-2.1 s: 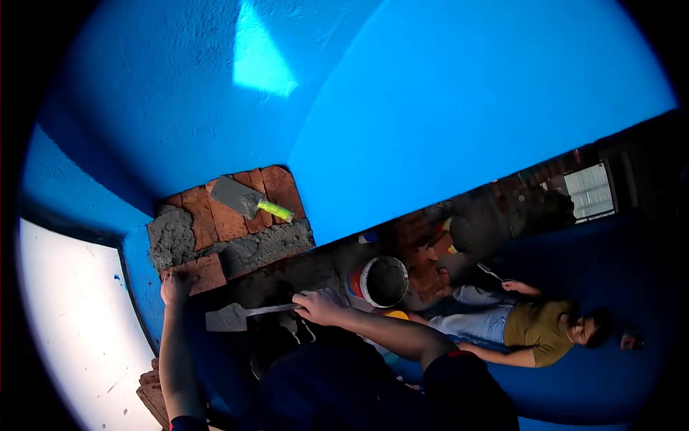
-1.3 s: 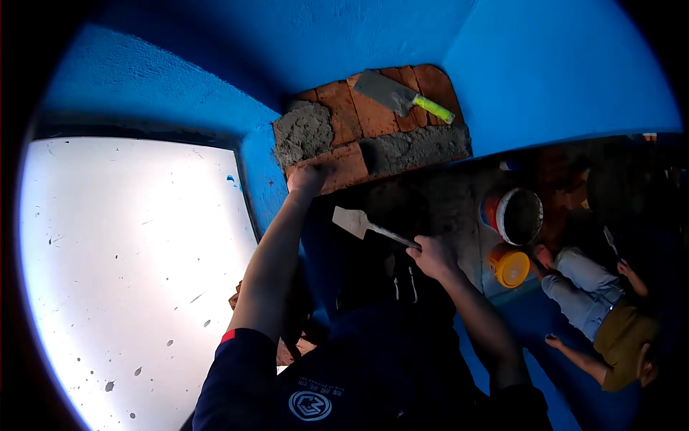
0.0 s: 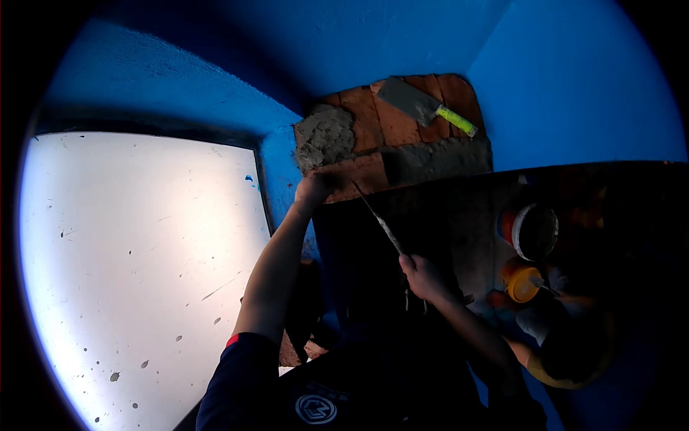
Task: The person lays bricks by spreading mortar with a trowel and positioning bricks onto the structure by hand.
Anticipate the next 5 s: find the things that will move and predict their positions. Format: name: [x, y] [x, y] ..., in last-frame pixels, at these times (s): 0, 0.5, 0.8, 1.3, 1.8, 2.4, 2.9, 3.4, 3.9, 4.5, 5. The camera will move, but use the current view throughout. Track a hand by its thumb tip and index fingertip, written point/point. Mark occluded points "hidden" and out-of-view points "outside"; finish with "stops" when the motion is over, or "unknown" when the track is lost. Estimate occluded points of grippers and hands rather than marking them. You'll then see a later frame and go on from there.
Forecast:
long metal brick trowel: [380, 221] [394, 232] [393, 236] [387, 226] [381, 227] [376, 225] [375, 228] [395, 253] [406, 213] [398, 212] [374, 216]
left hand: [334, 186]/[326, 180] [333, 191]/[327, 184] [328, 194]/[325, 186] [327, 193]/[327, 184] [337, 196]/[333, 188] [332, 198]/[331, 188] [336, 195]/[334, 188] [350, 197]/[343, 184] [370, 288]/[363, 285] [370, 303]/[364, 301] [370, 303]/[365, 301]
right hand: [403, 255]/[406, 273] [411, 276]/[413, 284] [405, 277]/[406, 284] [400, 272]/[405, 276] [394, 276]/[399, 281] [391, 274]/[397, 281] [390, 273]/[395, 280] [431, 290]/[432, 284] [437, 216]/[453, 218] [430, 208]/[450, 208] [405, 218]/[418, 211]

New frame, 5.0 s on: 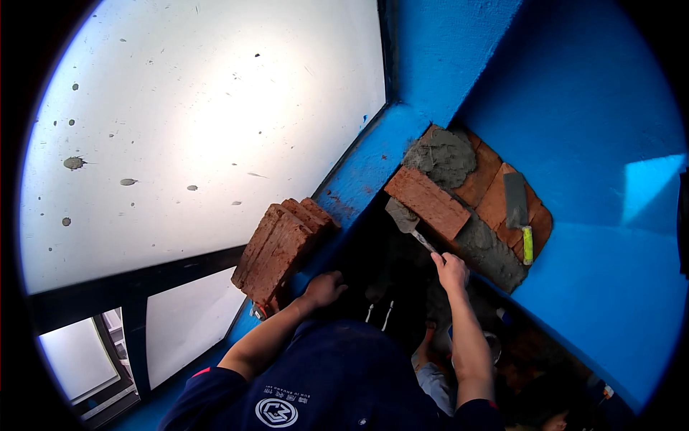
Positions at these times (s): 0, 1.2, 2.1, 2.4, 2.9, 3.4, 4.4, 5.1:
long metal brick trowel: [412, 230] [451, 258] [470, 275] [472, 296] [479, 327] [481, 318] [487, 298] [483, 251]
red brick: [262, 256] [262, 256] [267, 268] [269, 247] [449, 308] [489, 253] [480, 243] [486, 248]
left hand: [345, 287]/[341, 281] [422, 212]/[409, 172] [296, 248]/[272, 209] [290, 261]/[255, 213] [447, 308]/[455, 262] [479, 276]/[509, 250] [462, 231]/[482, 219] [460, 230]/[481, 220]
right hand: [434, 254]/[443, 257] [441, 284]/[428, 298] [459, 314]/[444, 322] [463, 329]/[449, 341] [461, 354]/[450, 363] [444, 368]/[433, 376] [457, 341]/[449, 339] [465, 285]/[453, 289]

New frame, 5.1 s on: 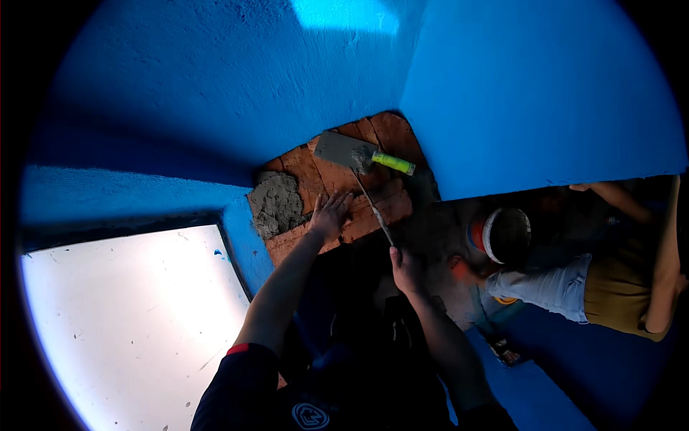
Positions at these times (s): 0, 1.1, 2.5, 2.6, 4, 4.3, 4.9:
long metal brick trowel: [376, 212] [417, 232] [375, 248] [384, 247] [399, 255] [371, 208] [329, 186]
red brick: hidden hidden [272, 357] [272, 357] [290, 335] [302, 249] [302, 184]
left hand: [348, 220]/[351, 194] [361, 235]/[357, 211] [389, 341]/[387, 340] [389, 345]/[388, 343] [292, 363]/[270, 343] [271, 265]/[295, 254] [265, 184]/[285, 183]
right hand: [394, 251]/[395, 260] [444, 272]/[448, 269] [419, 253]/[430, 240] [432, 260]/[438, 246] [436, 283]/[449, 285] [416, 265]/[425, 278] [354, 219]/[369, 238]

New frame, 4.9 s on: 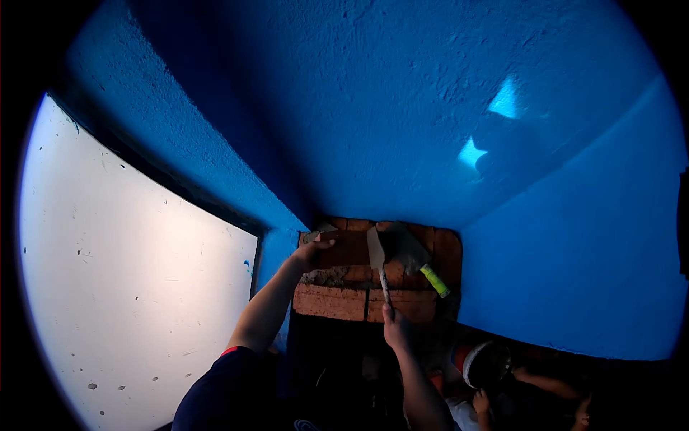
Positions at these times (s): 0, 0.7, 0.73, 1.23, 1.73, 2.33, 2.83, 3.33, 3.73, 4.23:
long metal brick trowel: [380, 267] [478, 283] [468, 289] [431, 291] [427, 356] [456, 321] [457, 331] [455, 327] [455, 324] [390, 307]
red brick: [350, 248] [354, 249] [356, 249] [341, 252] [378, 244] [356, 255] [356, 328] [354, 346] [353, 345] [336, 351]
left hand: [329, 234]/[340, 241] [332, 247]/[333, 240] [334, 247]/[334, 240] [328, 249]/[330, 241] [385, 259]/[383, 228] [361, 289]/[357, 241] [364, 356]/[351, 314] [362, 370]/[347, 335] [359, 371]/[344, 335] [346, 376]/[329, 340]
right hand: [387, 305]/[389, 323] [408, 302]/[398, 316] [401, 300]/[392, 313] [419, 337]/[415, 354] [408, 395]/[402, 403] [441, 342]/[435, 353] [458, 364]/[464, 354] [462, 354]/[465, 347] [459, 351]/[464, 341] [414, 340]/[422, 336]

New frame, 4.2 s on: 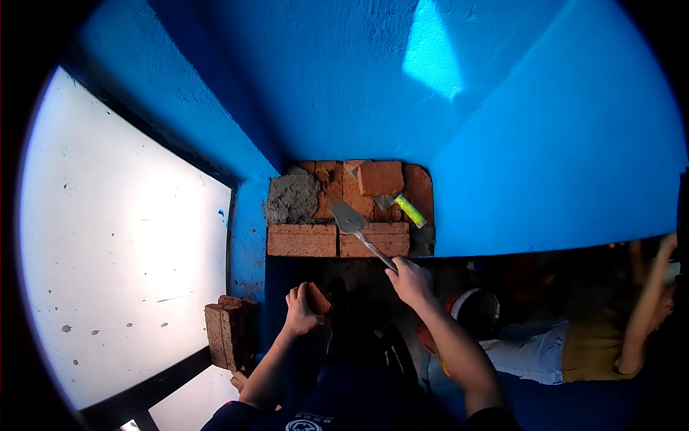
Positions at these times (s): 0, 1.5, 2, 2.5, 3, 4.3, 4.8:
long metal brick trowel: [357, 232] [350, 207] [346, 204] [408, 309] [428, 365] [450, 320] [425, 312]
green-handled trowel: [395, 200] [254, 224] [247, 236] stops
red brick: [317, 300] [269, 311] [271, 292] [408, 219] [425, 233] [393, 277] [363, 307]
left hand: [326, 320]/[305, 282] [280, 331]/[255, 296] [281, 314]/[265, 272] [400, 245]/[402, 194] [417, 247]/[428, 213] [371, 267]/[403, 268] [355, 302]/[363, 292]
right hand: [390, 269]/[398, 266] [251, 244]/[260, 246] [368, 241]/[381, 236] [413, 348]/[416, 350] [406, 392]/[404, 401] [435, 371]/[435, 372] [441, 360]/[449, 364]

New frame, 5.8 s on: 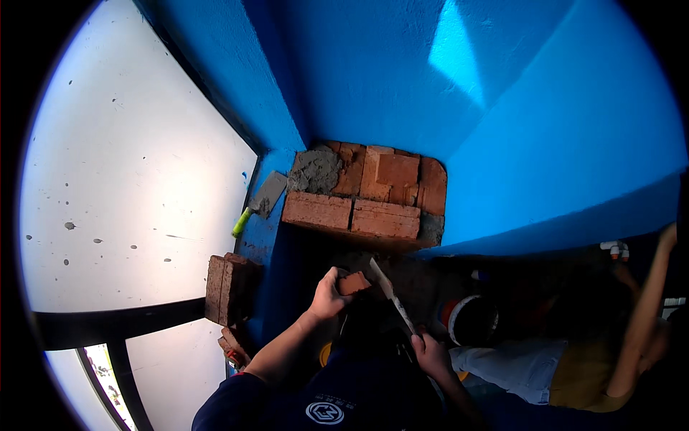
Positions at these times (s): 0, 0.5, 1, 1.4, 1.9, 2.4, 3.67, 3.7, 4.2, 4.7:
long metal brick trowel: [392, 296] [438, 306] [434, 318] [416, 319] [405, 342] [401, 339] [412, 313] [418, 301] [438, 237] [433, 244]
red brick: [353, 283] [343, 258] [405, 242] [426, 213] [424, 224] [389, 231] [394, 213] [393, 211] [359, 193] [378, 193]
left hand: [355, 291]/[347, 277] [330, 239]/[356, 244] [402, 217]/[416, 232] [431, 223]/[427, 212] [408, 233]/[426, 206] [372, 240]/[403, 223] [388, 227]/[400, 186] [387, 228]/[398, 187] [358, 212]/[363, 169] [376, 212]/[384, 170]
right hand: [416, 336]/[420, 343] [441, 351]/[435, 361] [416, 359]/[408, 364] [393, 356]/[385, 355] [373, 366]/[355, 367] [380, 362]/[364, 363] [387, 345]/[375, 349] [392, 335]/[379, 339] [424, 250]/[423, 257] [416, 261]/[416, 268]

